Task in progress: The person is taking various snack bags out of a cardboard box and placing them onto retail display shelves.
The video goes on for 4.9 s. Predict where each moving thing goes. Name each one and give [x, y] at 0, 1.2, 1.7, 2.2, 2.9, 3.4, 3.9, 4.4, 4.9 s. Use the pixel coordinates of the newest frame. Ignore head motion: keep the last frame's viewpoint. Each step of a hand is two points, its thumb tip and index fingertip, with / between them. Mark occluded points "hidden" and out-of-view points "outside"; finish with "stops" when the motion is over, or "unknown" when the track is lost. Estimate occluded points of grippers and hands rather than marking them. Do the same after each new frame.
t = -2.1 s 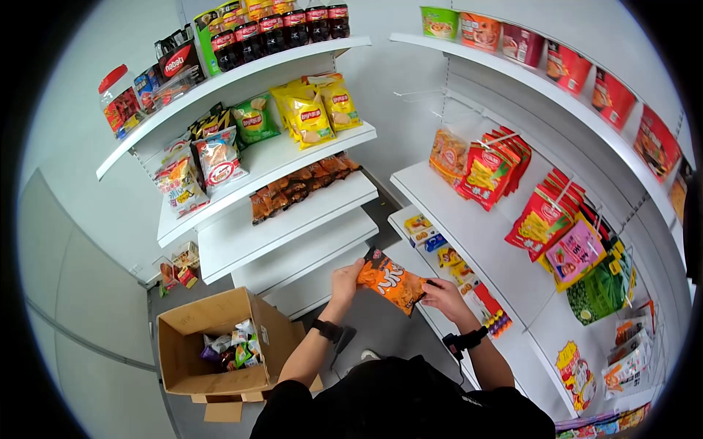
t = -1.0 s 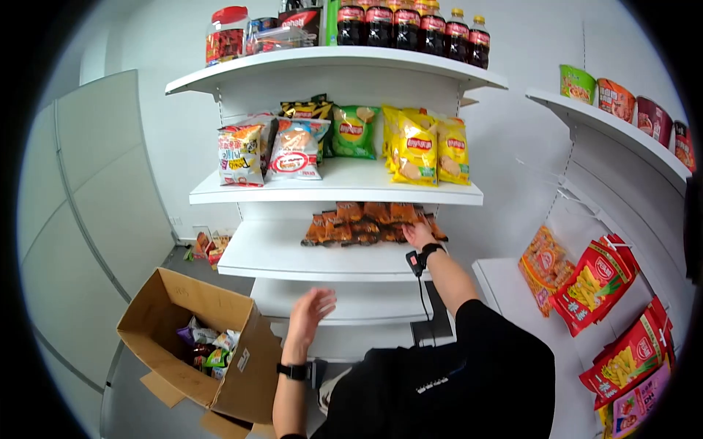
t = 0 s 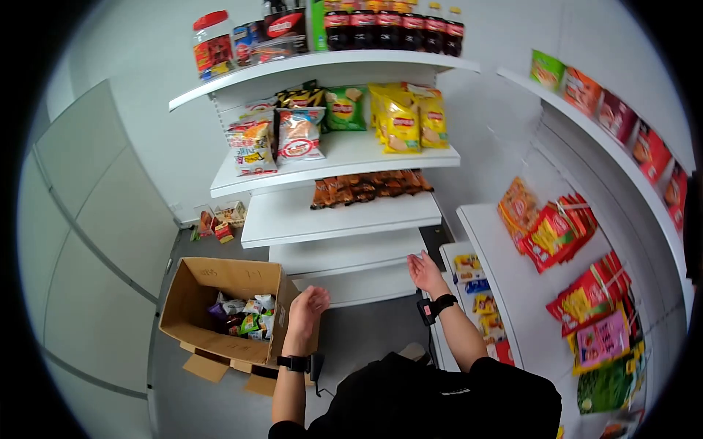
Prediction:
orange snack bag: hidden hidden hidden hidden hidden hidden [239, 312] [236, 287] [245, 339]
left hand: [310, 290]/[321, 292] [189, 394]/[198, 395] [175, 359]/[185, 359] [187, 327]/[192, 332] [190, 327]/[193, 333] [190, 331]/[194, 335] [189, 328]/[194, 331] [196, 331]/[202, 333] [227, 340]/[238, 330]
right hand: [424, 251]/[413, 255] [282, 352]/[274, 353] [243, 312]/[239, 320] [220, 274]/[223, 285] [242, 338]/[245, 335] [251, 332]/[252, 333] [244, 309]/[246, 308] [244, 290]/[249, 290] [260, 320]/[263, 320]

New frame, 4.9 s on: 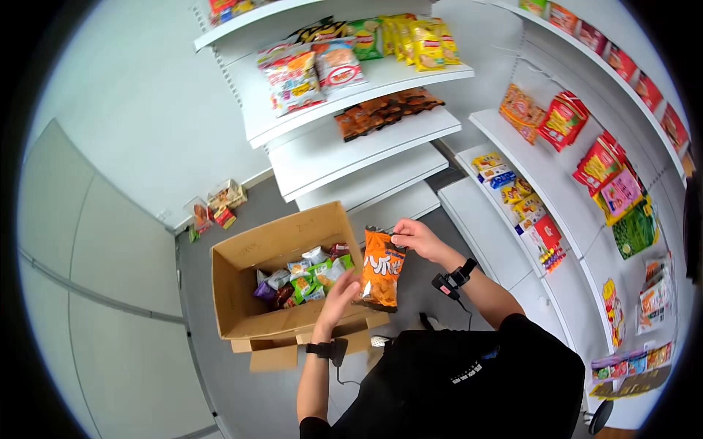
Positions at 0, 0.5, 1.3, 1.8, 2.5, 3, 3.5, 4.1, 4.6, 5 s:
orange snack bag: [381, 269] [511, 290] [537, 273] [517, 209] [468, 147] [438, 120] stops
left hand: [357, 284]/[354, 271] [503, 303]/[503, 296] [532, 281]/[528, 278] [511, 215]/[508, 216] [457, 163]/[446, 168] [433, 172]/[427, 176] [430, 189]/[424, 194] [375, 300]/[373, 296] [333, 318]/[330, 317] [277, 314]/[279, 317]
right hand: [395, 238]/[396, 237] [529, 265]/[529, 263] [560, 264]/[558, 263] [537, 217]/[525, 222] [475, 147]/[471, 151] [439, 116]/[437, 122] [444, 117]/[441, 130] [386, 179]/[387, 188] [300, 207]/[304, 216] [254, 255]/[260, 262]

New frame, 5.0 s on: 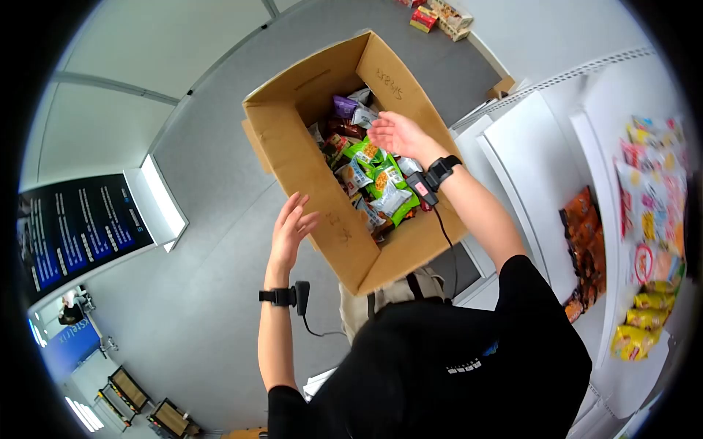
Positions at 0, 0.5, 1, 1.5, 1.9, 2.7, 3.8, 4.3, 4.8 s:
orange snack bag: hidden hidden hidden [373, 173] [393, 210] [485, 323] [570, 284] stops
left hand: [297, 207]/[299, 195] [297, 185]/[291, 181] [300, 183]/[290, 186] [310, 196]/[309, 185] [361, 263]/[337, 221] [466, 366]/[477, 344] [469, 298]/[463, 280] [397, 284]/[397, 272] [374, 270]/[373, 266]
right hand: [382, 113]/[375, 125] [337, 163]/[332, 168] [338, 178]/[338, 174] [381, 155]/[383, 156] [432, 217]/[428, 218] [515, 371]/[514, 356] [572, 301]/[560, 290] [519, 300]/[505, 292] [492, 315]/[475, 306]

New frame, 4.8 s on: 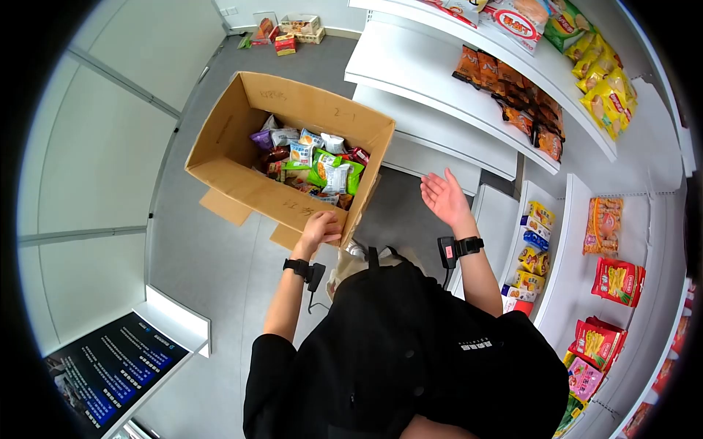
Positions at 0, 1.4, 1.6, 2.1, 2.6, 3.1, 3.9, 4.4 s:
green snack bag: [323, 168] [323, 168] [323, 168] [323, 168] [311, 147] [315, 135] [454, 239] [494, 243]
left hand: [333, 211]/[335, 213] [255, 187]/[266, 186] [253, 185]/[264, 187] [254, 188]/[266, 191] [256, 187]/[267, 188] [267, 189]/[272, 188] [442, 247]/[442, 225] [488, 243]/[489, 237]
right hand: [447, 170]/[430, 176] [334, 135]/[332, 146] [331, 137]/[331, 141] [327, 150]/[330, 154] [314, 134]/[312, 140] [338, 125]/[326, 134] [516, 235]/[489, 237] [542, 268]/[532, 256]

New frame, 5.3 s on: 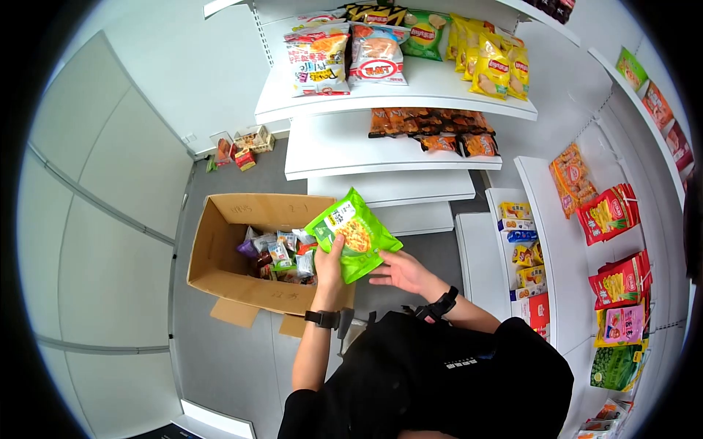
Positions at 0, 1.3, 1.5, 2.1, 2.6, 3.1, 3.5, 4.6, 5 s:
green snack bag: [353, 235] [353, 133] [349, 122] stops
green snack bag: [326, 261] [326, 261] [326, 261] [326, 261] [326, 261] [326, 261] [322, 262] [312, 269] [299, 268]
left hand: [340, 236]/[339, 231] [255, 263]/[252, 261] [259, 271]/[259, 268] [263, 295]/[262, 293] [255, 298]/[262, 292] [256, 297]/[264, 292] [258, 297]/[268, 292] [249, 338]/[255, 332] [255, 337]/[261, 331]
right hand: [384, 252]/[372, 247] [354, 134]/[352, 142] [350, 154]/[344, 163] [309, 205]/[305, 215] [272, 226]/[277, 233] [302, 248]/[308, 249] [315, 257]/[317, 254] [328, 273]/[331, 272] [302, 263]/[307, 261]

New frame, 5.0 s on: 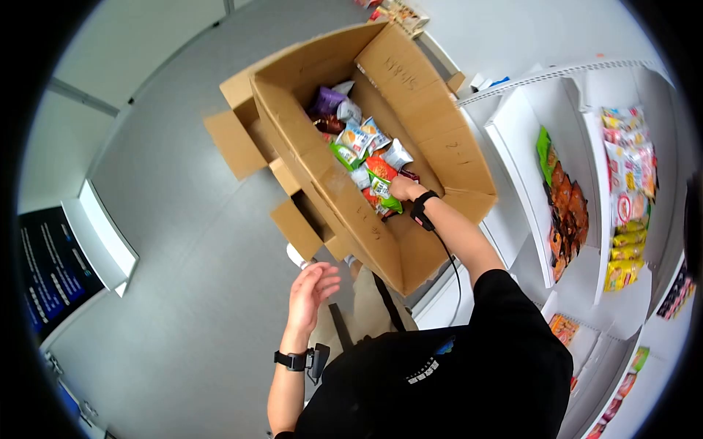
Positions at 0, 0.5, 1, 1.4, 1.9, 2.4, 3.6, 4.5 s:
green snack bag: [386, 194] [534, 284] [515, 387] [493, 435] [493, 421] [516, 378] [566, 166] [579, 186]
left hand: [316, 269]/[329, 264] [447, 289]/[438, 236] [488, 384]/[492, 364] [476, 425]/[482, 411] [478, 390]/[475, 373] [514, 318]/[500, 312] [481, 237]/[479, 231] [363, 214]/[360, 208]
right hand: [392, 192]/[395, 193] [553, 317]/[537, 307] [506, 386]/[509, 365] [477, 428]/[494, 408] [471, 413]/[501, 381] [514, 360]/[509, 342] [559, 171]/[553, 165] [517, 199]/[501, 193]

